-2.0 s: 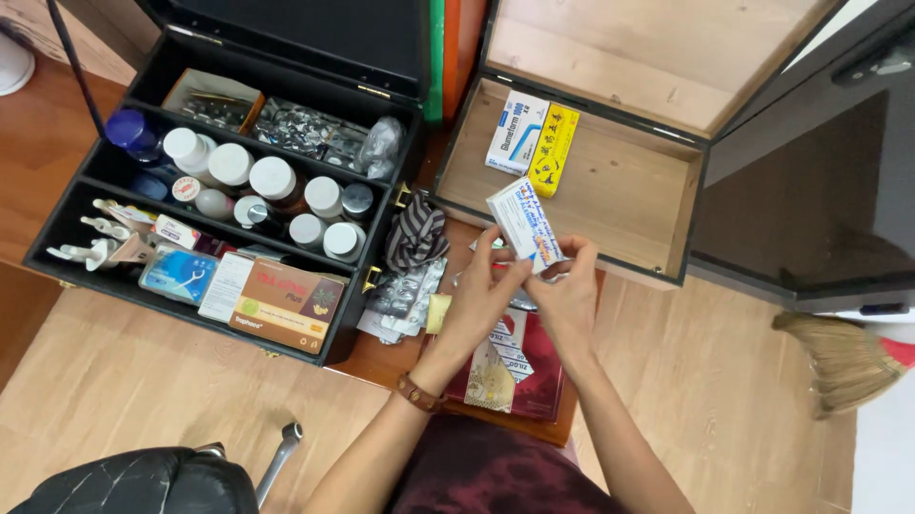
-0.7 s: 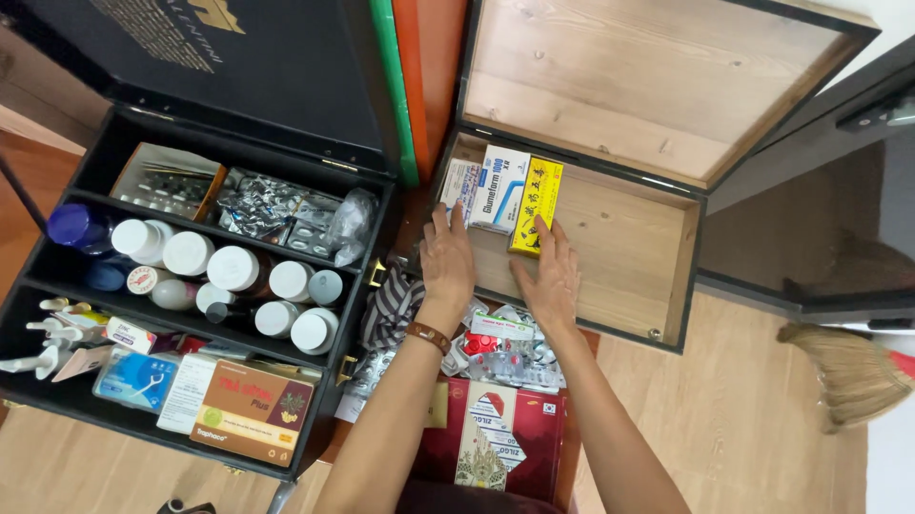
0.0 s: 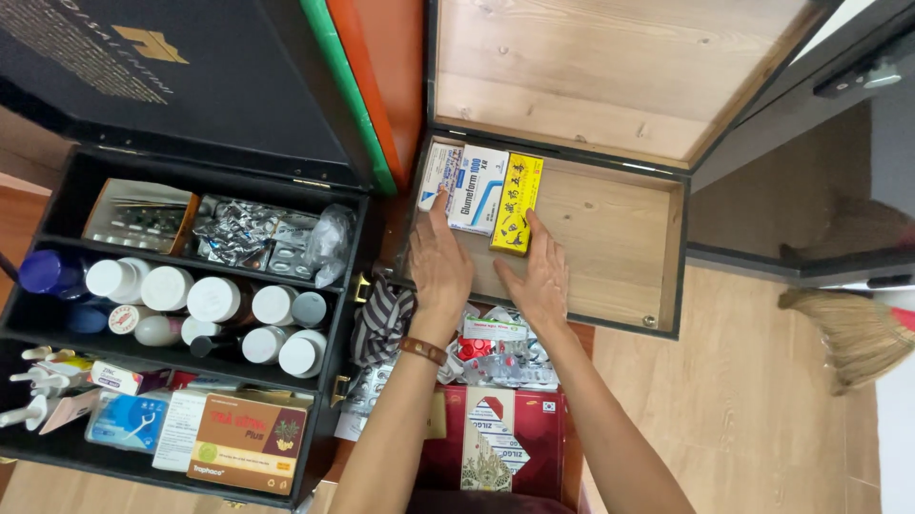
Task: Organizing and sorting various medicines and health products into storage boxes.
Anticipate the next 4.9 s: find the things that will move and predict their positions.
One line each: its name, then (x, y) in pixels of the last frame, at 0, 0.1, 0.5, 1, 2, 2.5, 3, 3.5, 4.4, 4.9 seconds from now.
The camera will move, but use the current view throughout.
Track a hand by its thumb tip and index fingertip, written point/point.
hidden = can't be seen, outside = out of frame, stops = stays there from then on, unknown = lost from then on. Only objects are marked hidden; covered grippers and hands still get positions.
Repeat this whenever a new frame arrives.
large red box with a cream band: (490, 440) (490, 440) (490, 440) (490, 440) (490, 440) (490, 440) (482, 441) (487, 438) (506, 421) (443, 404)
small gold box: (436, 415) (436, 415) (436, 415) (436, 415) (449, 373) (486, 329) (482, 328) (482, 328) (482, 328) hidden
white Zilgo blister strips: (499, 434) (499, 434) (499, 434) (499, 434) (512, 372) (517, 344) (531, 335) (531, 335) (531, 335) hidden
left hand: (460, 243)/(441, 192) (476, 247)/(462, 199) (498, 250)/(490, 213) (453, 353)/(453, 314) (451, 410)/(432, 356) (483, 368)/(477, 316) (424, 439)/(402, 387) (414, 450)/(395, 415) (403, 433)/(387, 397) (315, 417)/(324, 374)
right hand: (497, 266)/(535, 212) (497, 264)/(535, 212) (501, 263)/(531, 213) (519, 324)/(515, 296) (508, 401)/(523, 395) (533, 386)/(541, 358) (537, 437)/(564, 403) (540, 431)/(550, 413) (593, 437)/(590, 391) (524, 444)/(525, 377)

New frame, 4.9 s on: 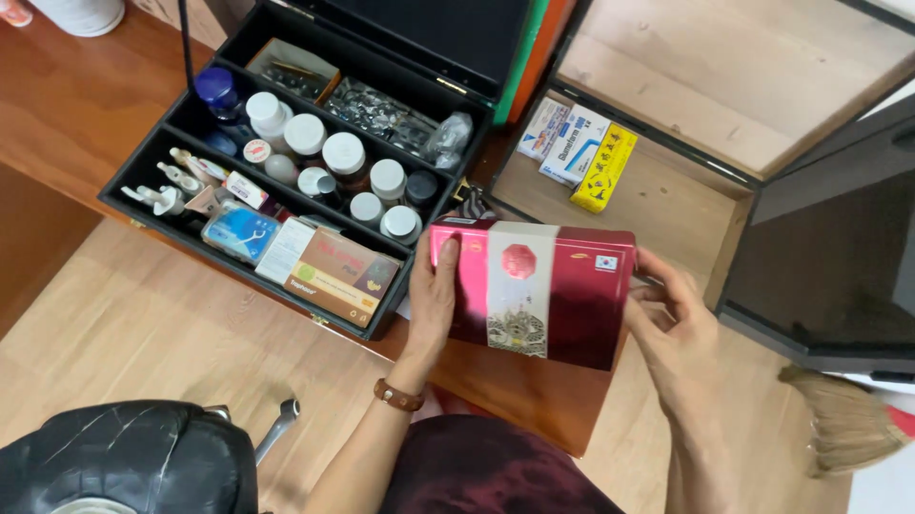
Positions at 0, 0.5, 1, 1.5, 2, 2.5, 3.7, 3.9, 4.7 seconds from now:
large red box with a cream band: (526, 291) (508, 275) (575, 225) (600, 188) (489, 116) (472, 137) (513, 161) (524, 154) (466, 134)
clear plastic tray of gold-capped vials: hidden hidden (672, 301) (608, 288) (569, 265) (559, 267) (600, 282) (606, 272) (600, 271)
left hand: (451, 241)/(453, 221) (412, 229)/(433, 205) (523, 217)/(567, 219) (544, 225)/(600, 223) (494, 210)/(507, 173) (461, 204)/(480, 179) (515, 230)/(544, 200) (505, 197)/(515, 172) (426, 156)/(455, 137)
right hand: (624, 300)/(637, 250) (598, 316)/(629, 275) (643, 302)/(676, 269) (595, 307)/(609, 300) (569, 330)/(575, 326) (568, 337)/(575, 316) (619, 280)/(600, 251) (636, 290)/(628, 261) (658, 323)/(649, 287)

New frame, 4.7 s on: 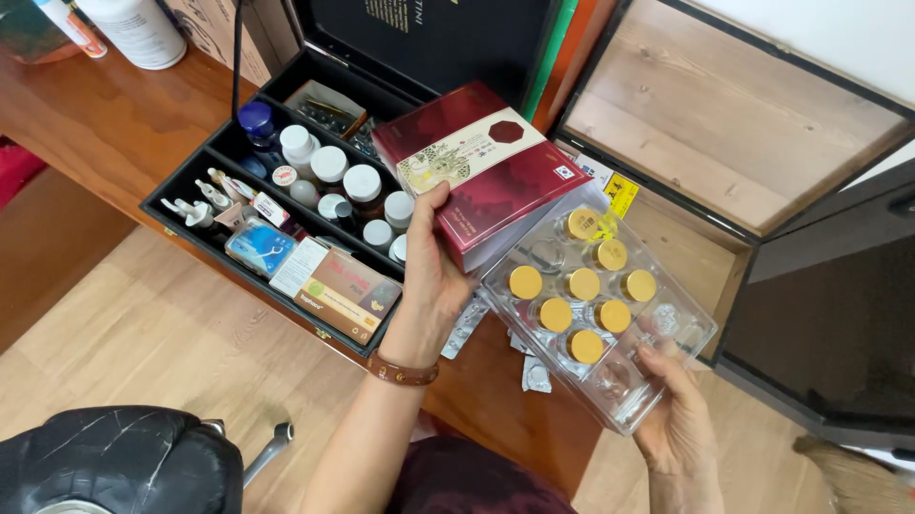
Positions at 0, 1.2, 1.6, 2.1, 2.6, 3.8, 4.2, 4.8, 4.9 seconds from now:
large red box with a cream band: (479, 168) (528, 225) (509, 229) (397, 176) (336, 217) (501, 242) (559, 311) (558, 246) (554, 233)
grey and black striped cloth: (503, 239) (503, 239) (503, 239) (503, 239) (445, 257) (524, 215) (555, 195) (575, 254) (577, 262)
left hand: (443, 182)/(469, 171) (500, 255)/(523, 243) (501, 264)/(530, 255) (425, 235)/(442, 223) (365, 269)/(374, 249) (482, 283)/(467, 234) (519, 317)/(517, 273) (512, 274)/(518, 259) (508, 264)/(504, 248)
right hand: (650, 354)/(643, 321) (597, 277)/(617, 241) (578, 279)/(616, 246) (548, 215)/(523, 206) (455, 275)/(473, 238) (522, 248)/(526, 206) (546, 211)/(563, 203) (587, 275)/(561, 261) (597, 277)/(562, 257)

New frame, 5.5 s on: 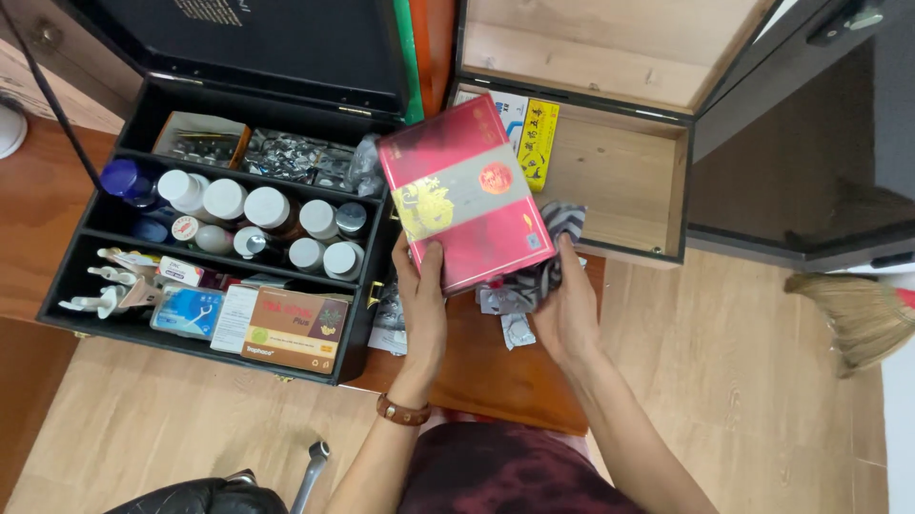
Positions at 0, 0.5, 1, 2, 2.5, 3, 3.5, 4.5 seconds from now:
large red box with a cream band: (465, 194) (386, 157) (538, 187) (607, 146) (610, 145) stops
grey and black striped cloth: (543, 261) (460, 303) (438, 304) stops
left hand: (433, 246)/(421, 227) (380, 237)/(355, 216) (530, 235)/(492, 218) (575, 203)/(530, 172) (574, 194)/(532, 170) (548, 188)/(500, 168) (533, 184)/(498, 165) (528, 180)/(489, 165)
right hand: (564, 236)/(531, 222) (470, 306)/(487, 272) (620, 244)/(609, 221) (658, 134)/(667, 127) (653, 166)/(687, 146) (656, 169)/(683, 158) (657, 168)/(683, 160) (661, 162)/(688, 152)

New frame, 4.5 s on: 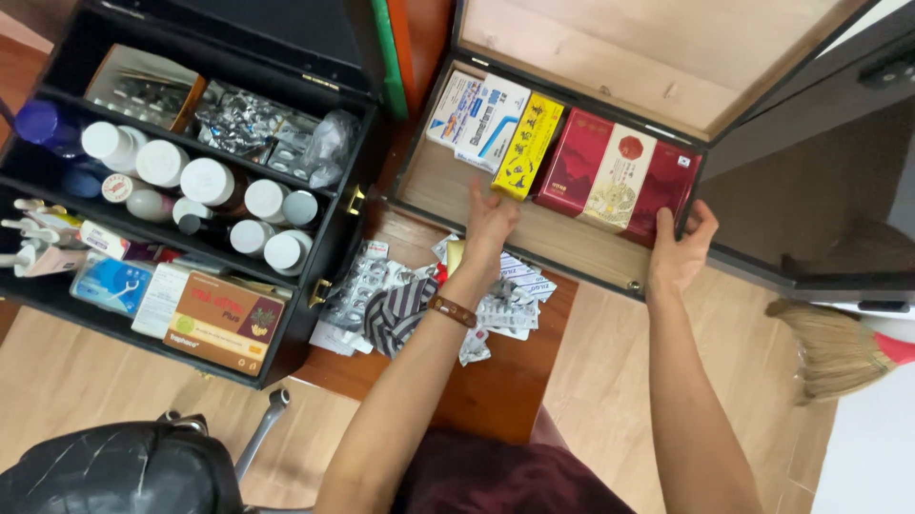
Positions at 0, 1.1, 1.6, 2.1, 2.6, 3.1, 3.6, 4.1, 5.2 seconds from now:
large red box with a cream band: (620, 177) (619, 203) stops
small gold box: (455, 256) (464, 270) (451, 270) (466, 281) (442, 297) (381, 261) (474, 250) (463, 115) (441, 126)
grey and black striped cloth: (399, 316) (430, 331) (419, 324) (416, 301) (433, 260) (490, 293) (563, 244) (551, 251) (440, 381)
left hand: (513, 209)/(474, 179) (391, 344)/(399, 310) (377, 347)/(384, 323) (373, 313)/(372, 289) (443, 335)/(405, 270) (379, 281)/(384, 250) (477, 269)/(462, 233) (459, 123)/(434, 98) (399, 332)/(404, 315)
right hand: (664, 209)/(696, 202) (457, 306)/(455, 264) (439, 300)/(440, 258) (434, 327)/(466, 271) (427, 333)/(442, 280) (467, 322)/(474, 300) (552, 247)/(556, 228) (544, 260)/(554, 238) (444, 370)/(453, 363)

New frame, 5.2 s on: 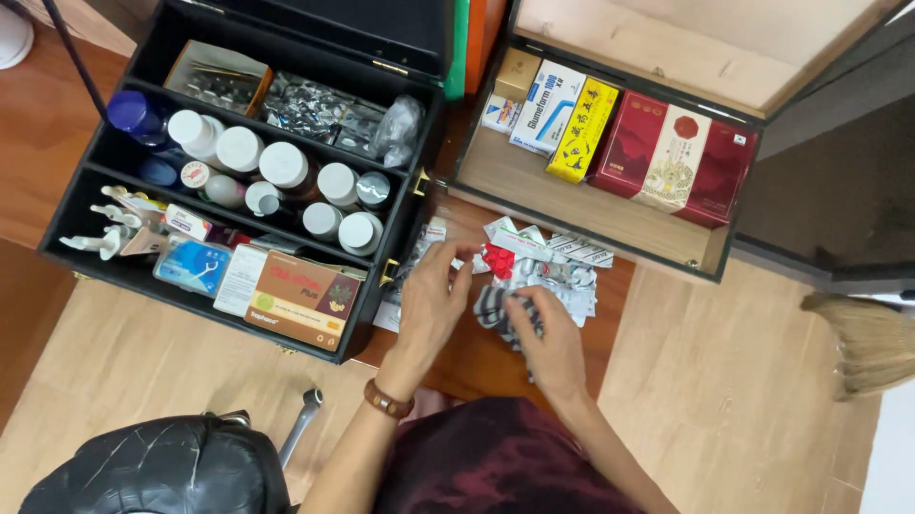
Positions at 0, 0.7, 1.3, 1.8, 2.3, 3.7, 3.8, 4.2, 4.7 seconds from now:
grey and black striped cloth: (506, 314) (509, 336) (507, 328) (494, 346) stops
silver blister pack of small pills: (563, 296) (563, 296) (545, 280) (547, 298) (546, 288) (414, 249) stops
left hand: (470, 262)/(474, 246) (495, 343)/(499, 314) (496, 324)/(493, 296) (525, 302)/(526, 301) (518, 301)/(512, 293) (491, 309)/(497, 278) (493, 309)/(498, 277) (477, 307)/(485, 261) (456, 285)/(466, 244)
right hand: (512, 300)/(519, 297) (569, 309)/(576, 296) (587, 303)/(586, 286) (588, 309)/(587, 292) (602, 294)/(612, 277) (576, 304)/(601, 286) (576, 301)/(598, 288) (603, 313)/(619, 300) (614, 306)/(620, 294)

